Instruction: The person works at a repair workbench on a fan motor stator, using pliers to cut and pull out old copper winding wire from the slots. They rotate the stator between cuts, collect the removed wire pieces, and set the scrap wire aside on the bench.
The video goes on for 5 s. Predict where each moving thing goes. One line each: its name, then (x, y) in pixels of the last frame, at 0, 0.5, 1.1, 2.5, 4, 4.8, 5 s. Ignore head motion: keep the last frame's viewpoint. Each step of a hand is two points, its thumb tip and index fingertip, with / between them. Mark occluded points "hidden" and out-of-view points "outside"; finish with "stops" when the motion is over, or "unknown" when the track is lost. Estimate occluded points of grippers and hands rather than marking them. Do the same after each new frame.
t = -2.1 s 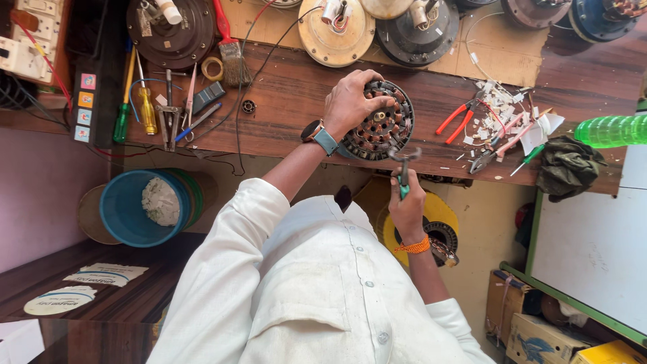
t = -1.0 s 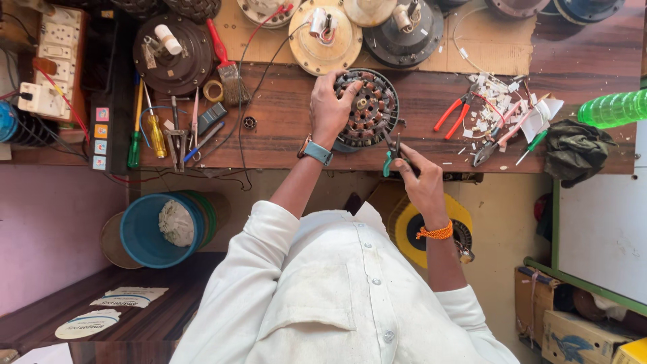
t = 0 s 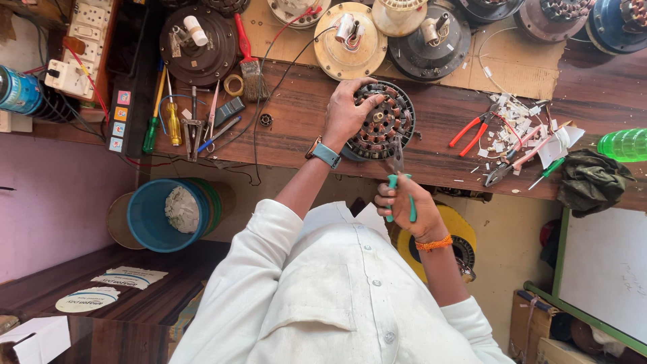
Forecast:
green-handled long-nose pliers: (399, 182) (400, 169) (396, 181) (392, 173) (387, 173) (396, 181) (407, 182)
curled copper wire piece: hidden hidden hidden hidden hidden (396, 155) (407, 146)
left hand: (381, 97)/(373, 81) (381, 96)/(373, 81) (389, 102)/(383, 86) (367, 94)/(354, 80) (367, 99)/(362, 80) (371, 105)/(368, 86) (371, 104)/(367, 86)
right hand: (386, 182)/(380, 172) (390, 180)/(396, 154) (407, 177)/(396, 180) (394, 180)/(402, 160) (378, 173)/(383, 159) (388, 186)/(382, 189) (394, 179)/(391, 179)

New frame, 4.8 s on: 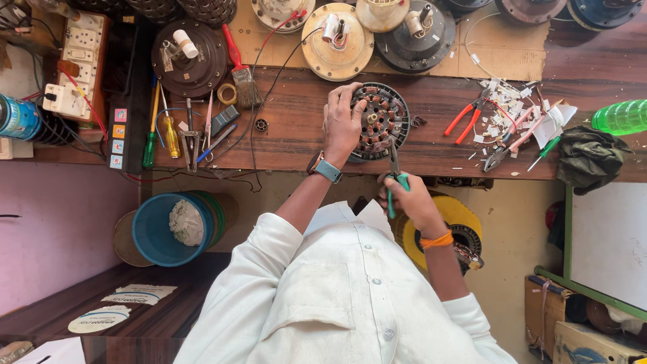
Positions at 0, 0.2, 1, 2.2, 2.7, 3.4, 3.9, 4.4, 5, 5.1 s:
green-handled long-nose pliers: (395, 174) (406, 173) (409, 177) (392, 178) (387, 178) (423, 167) (409, 173) (384, 177) stops
curled copper wire piece: (392, 148) (402, 137) (419, 142) stops
left hand: (364, 101)/(359, 83) (363, 99)/(358, 82) (352, 99)/(337, 82) (364, 110)/(350, 93) (363, 106)/(350, 88) (348, 102)/(334, 90) (357, 94)/(344, 82) (363, 106)/(349, 89) stops
right hand: (387, 179)/(382, 183) (392, 172)/(390, 172) (412, 186)/(417, 168) (388, 188)/(391, 182) (386, 179)/(376, 180) (410, 161)/(415, 166) (410, 181)/(417, 161) (380, 183)/(391, 165) (382, 183)/(369, 169) (390, 178)/(370, 179)

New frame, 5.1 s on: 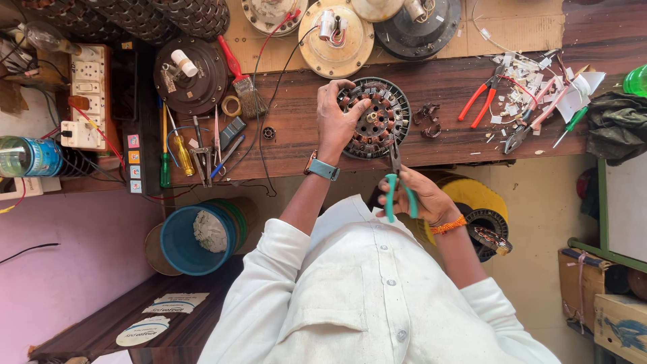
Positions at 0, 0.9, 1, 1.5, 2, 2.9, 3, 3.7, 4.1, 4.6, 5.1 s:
green-handled long-nose pliers: (397, 177) (442, 157) (443, 150) (400, 173) (396, 168) (397, 170) (396, 163) (451, 148) (440, 145) (404, 161) (392, 173)
left hand: (368, 101)/(352, 85) (357, 91)/(339, 80) (354, 91)/(338, 82) (357, 91)/(341, 74) (358, 97)/(328, 80) (357, 99)/(323, 78) (357, 98)/(324, 78) (356, 96)/(332, 70) (355, 107)/(325, 87) (374, 98)/(348, 72) (373, 101)/(356, 83)
right hand: (404, 173)/(384, 176) (428, 148)/(433, 163) (431, 138)/(442, 142) (405, 182)/(409, 163) (393, 172)/(399, 158) (389, 170)/(378, 170) (386, 173)/(387, 172) (435, 134)/(444, 138) (446, 142)/(444, 132) (403, 170)/(407, 154) (397, 172)/(379, 175)

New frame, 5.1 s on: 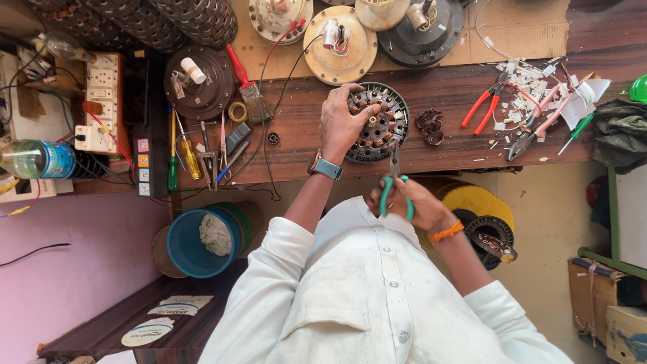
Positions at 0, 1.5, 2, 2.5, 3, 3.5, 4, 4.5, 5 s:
green-handled long-nose pliers: (394, 179) (407, 177) (404, 170) (391, 168) (401, 177) (386, 166) (443, 157) (406, 173) (401, 168)
left hand: (376, 107)/(359, 90) (365, 99)/(348, 87) (373, 105)/(358, 91) (372, 102)/(358, 88) (371, 103)/(358, 91) (368, 106)/(356, 93) (357, 99)/(334, 87) (347, 93)/(347, 87) (363, 106)/(340, 94)
right hand: (400, 178)/(382, 181) (408, 185)/(414, 163) (401, 180)/(407, 158) (392, 196)/(377, 166) (414, 181)/(394, 176) (392, 171)/(394, 158) (432, 139)/(441, 145) (412, 185)/(418, 165) (398, 174)/(405, 159)

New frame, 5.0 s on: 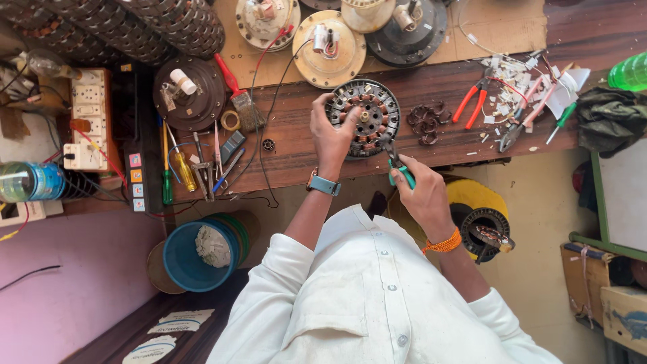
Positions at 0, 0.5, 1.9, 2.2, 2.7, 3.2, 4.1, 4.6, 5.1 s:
green-handled long-nose pliers: (397, 166) (390, 170) (424, 155) (443, 143) (407, 166) (398, 164) (388, 163) (421, 165) (437, 148)
left hand: (355, 107)/(332, 97) (360, 110)/(337, 94) (347, 108)/(321, 100) (345, 98)/(328, 90) (347, 104)/(325, 94) (362, 108)/(338, 91) (357, 106)/(335, 89) (356, 100)/(336, 85) (346, 98)/(327, 89)
right hand: (395, 172)/(400, 156) (400, 165)/(376, 167) (408, 147)/(414, 141) (439, 131)/(448, 120) (408, 176)/(413, 155) (401, 170)/(404, 154) (386, 173)/(386, 156) (407, 162)/(412, 154) (439, 151)/(443, 136)

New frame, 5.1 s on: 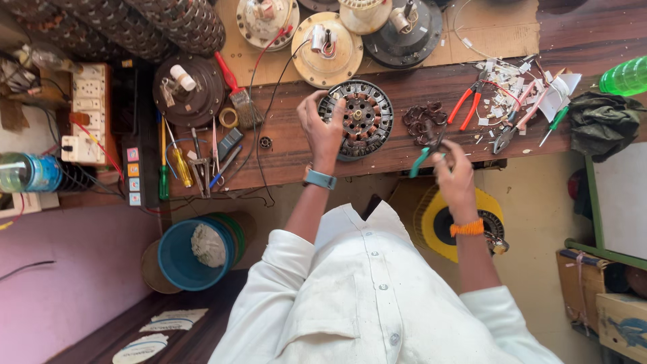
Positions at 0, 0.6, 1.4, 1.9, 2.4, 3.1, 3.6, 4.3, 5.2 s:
green-handled long-nose pliers: (432, 149) (393, 168) (383, 161) (388, 170) (359, 169) (443, 152) (400, 168) (386, 164) (376, 162)
right hand: (433, 152)/(438, 137) (397, 181)/(400, 161) (386, 171)/(388, 153) (397, 159)/(376, 167) (356, 182)/(355, 168) (442, 151)/(448, 139) (401, 176)/(406, 158) (394, 176)/(376, 156) (378, 172)/(377, 153)

